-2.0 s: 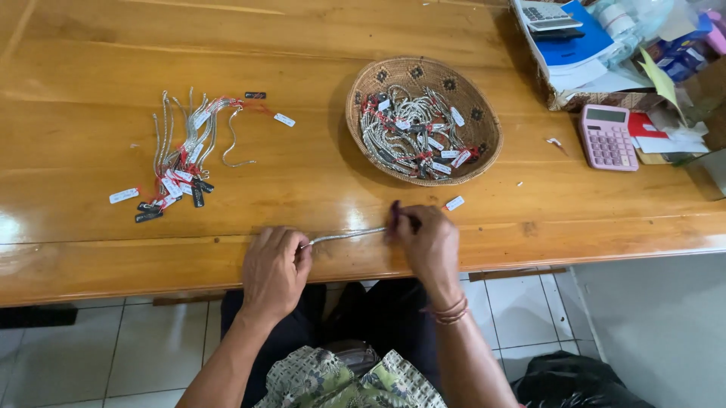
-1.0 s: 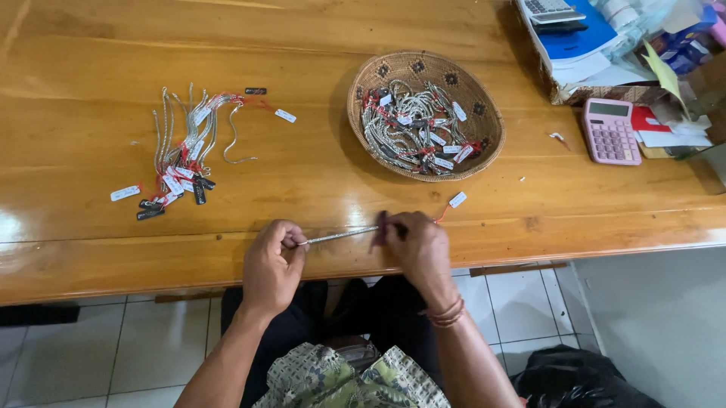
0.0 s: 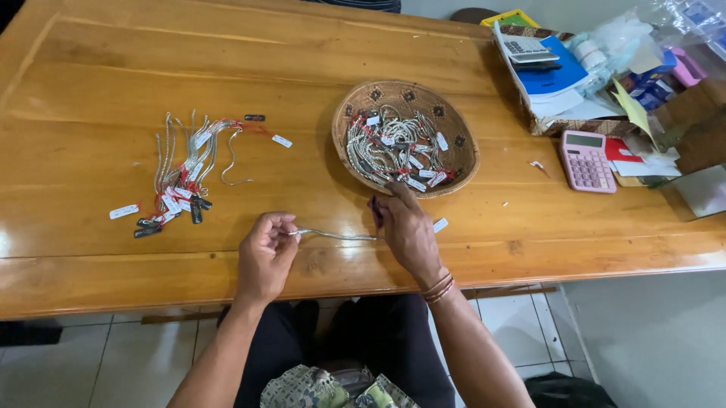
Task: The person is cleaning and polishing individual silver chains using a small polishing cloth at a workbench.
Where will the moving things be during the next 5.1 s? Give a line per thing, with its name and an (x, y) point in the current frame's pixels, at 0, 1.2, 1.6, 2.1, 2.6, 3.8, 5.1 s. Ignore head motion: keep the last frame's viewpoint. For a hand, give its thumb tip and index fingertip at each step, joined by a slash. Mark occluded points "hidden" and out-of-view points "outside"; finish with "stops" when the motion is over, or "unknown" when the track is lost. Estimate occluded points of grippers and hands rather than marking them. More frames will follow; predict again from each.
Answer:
silver chain with tag: (344, 237) (392, 241) (344, 259) (345, 262) stops
small maroon polishing cloth: (375, 211) (335, 226) (339, 216) (349, 209) (347, 205) (338, 220) (352, 231)
left hand: (294, 235)/(292, 217) (330, 228)/(339, 230) (334, 233)/(343, 233) (335, 231)/(340, 231) (328, 229)/(338, 233) (335, 219)/(343, 243) (338, 229)/(346, 256)
right hand: (383, 209)/(382, 206) (343, 224)/(342, 219) (342, 219)/(340, 220) (348, 202)/(337, 218) (344, 209)/(338, 221) (332, 218)/(338, 212) (353, 218)/(346, 241)

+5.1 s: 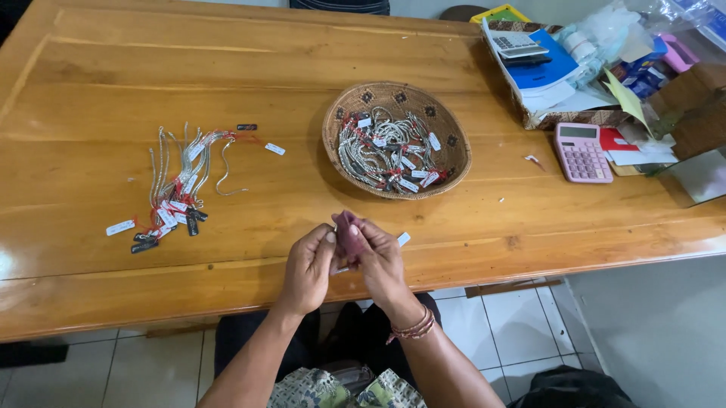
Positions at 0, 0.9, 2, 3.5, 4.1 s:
silver chain with tag: (341, 270) (341, 269) (339, 268) (354, 265) (340, 242)
small maroon polishing cloth: (348, 235) (355, 242) (348, 251) (347, 232) (349, 234)
left hand: (335, 233)/(344, 259) (331, 230)/(340, 253) (345, 231)/(351, 260) (353, 233)/(344, 253) (348, 238)/(354, 249)
right hand: (349, 222)/(342, 245) (351, 229)/(344, 238) (350, 235)/(343, 219) (348, 231)/(350, 236) (348, 236)/(348, 227)

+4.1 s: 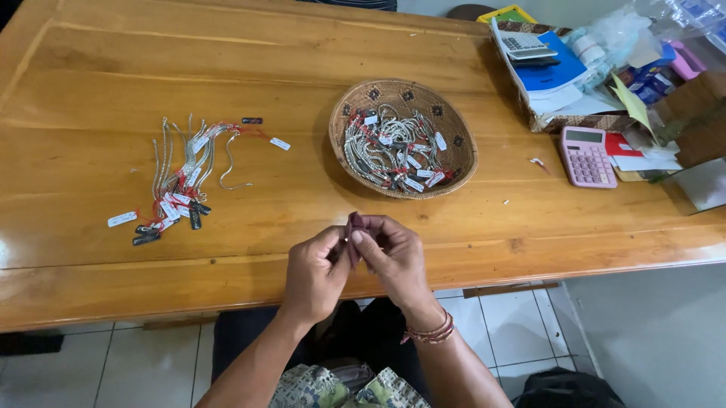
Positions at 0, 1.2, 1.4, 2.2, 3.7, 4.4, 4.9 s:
silver chain with tag: (346, 240) (352, 252) (347, 231) hidden (365, 235) stops
small maroon polishing cloth: (355, 232) (354, 233) (352, 229) (350, 229) (357, 260) (360, 246) (369, 249)
left hand: (355, 237)/(360, 248) (350, 240)/(355, 229) (353, 237)/(358, 227) (347, 240)/(358, 221) (352, 262)/(370, 226) (353, 261)/(371, 210) (364, 238)/(366, 227)
right hand: (354, 235)/(354, 225) (360, 236)/(357, 226) (357, 235)/(359, 226) (351, 241)/(351, 236) (356, 255)/(348, 256) (354, 246)/(361, 237) (367, 249)/(360, 245)

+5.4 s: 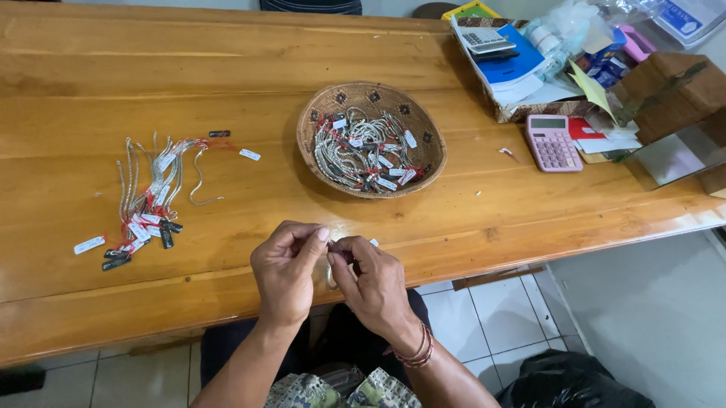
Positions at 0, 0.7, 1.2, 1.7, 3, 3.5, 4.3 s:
silver chain with tag: (330, 272) (324, 281) (324, 276) (318, 261) (318, 272) (319, 277) (310, 239)
small maroon polishing cloth: (337, 250) (330, 253) (324, 248) (314, 252) (312, 259) stops
left hand: (324, 230)/(326, 231) (318, 228)/(323, 238) (317, 222)/(320, 233) (305, 217)/(311, 229) (314, 227)/(316, 232) (314, 220)/(305, 232) (313, 203)/(306, 214)
right hand: (333, 256)/(335, 256) (328, 252)/(324, 250) (319, 255)/(315, 254) (314, 255)/(308, 254) (314, 249)/(307, 252) (305, 255)/(301, 254) (313, 264)/(308, 260)

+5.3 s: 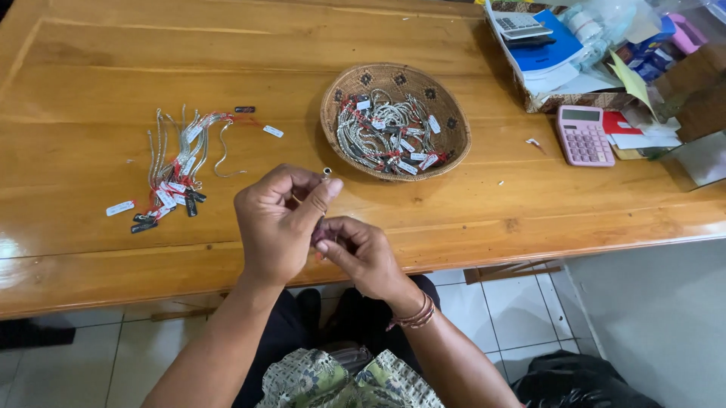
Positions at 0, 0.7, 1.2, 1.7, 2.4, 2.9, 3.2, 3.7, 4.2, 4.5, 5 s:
silver chain with tag: (324, 210) (333, 209) (337, 244) (341, 250) (342, 223) (335, 245) (336, 258) (344, 258) (342, 265) stops
small maroon polishing cloth: (321, 239) (334, 235) hidden hidden hidden (336, 249) (338, 248) (341, 246) (344, 244) (341, 243) (337, 242)
left hand: (336, 180)/(327, 191) (341, 189)/(335, 193) (345, 199)/(338, 206) (355, 207)/(345, 215) (355, 210)/(340, 216) (344, 208)/(336, 215) (348, 214)/(340, 219) (350, 218)/(345, 216) (348, 221)/(349, 215) (350, 224)/(356, 225) (344, 215)/(353, 218)
right hand: (313, 244)/(308, 233) (313, 238)/(315, 234) (327, 231)/(325, 228) (326, 233)/(325, 234) (334, 252)/(332, 250) (329, 249)/(328, 246) (332, 234)/(330, 232) (333, 237)/(331, 235) (332, 252)/(333, 251) (336, 247)/(336, 243) (328, 249)/(326, 243)

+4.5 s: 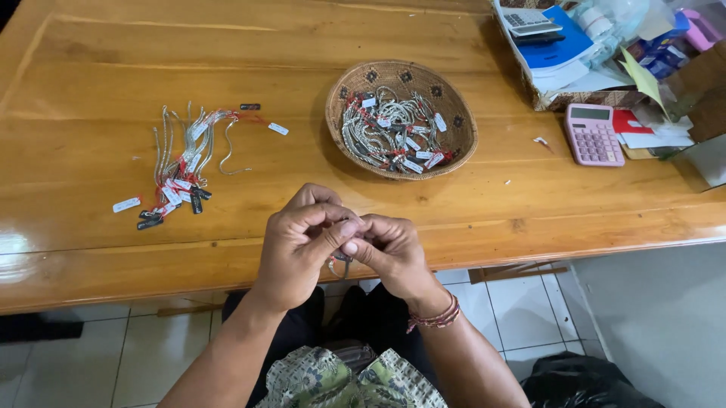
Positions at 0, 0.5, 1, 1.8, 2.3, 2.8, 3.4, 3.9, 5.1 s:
silver chain with tag: (346, 265) (342, 263) (336, 258) (343, 239) (342, 225) (330, 221) (325, 213) (319, 211) (339, 186)
small maroon polishing cloth: (344, 240) (340, 239) (335, 237) (340, 228) (341, 248) (337, 249) (336, 256) (326, 252) (335, 235)
left hand: (353, 221)/(359, 222) (348, 212)/(356, 215) (347, 202)/(341, 197) (340, 211)/(350, 223) (343, 204)/(341, 218) (326, 190)/(326, 203) (318, 171)/(328, 185) (313, 170)/(327, 180) (352, 194)/(357, 197)
right hand: (339, 244)/(339, 241) (331, 247)/(329, 240) (325, 240)/(325, 237) (338, 221)/(332, 221) (341, 251)/(339, 250) (339, 261)/(337, 256) (335, 261)/(333, 254) (325, 260)/(324, 255) (318, 238)/(318, 233)

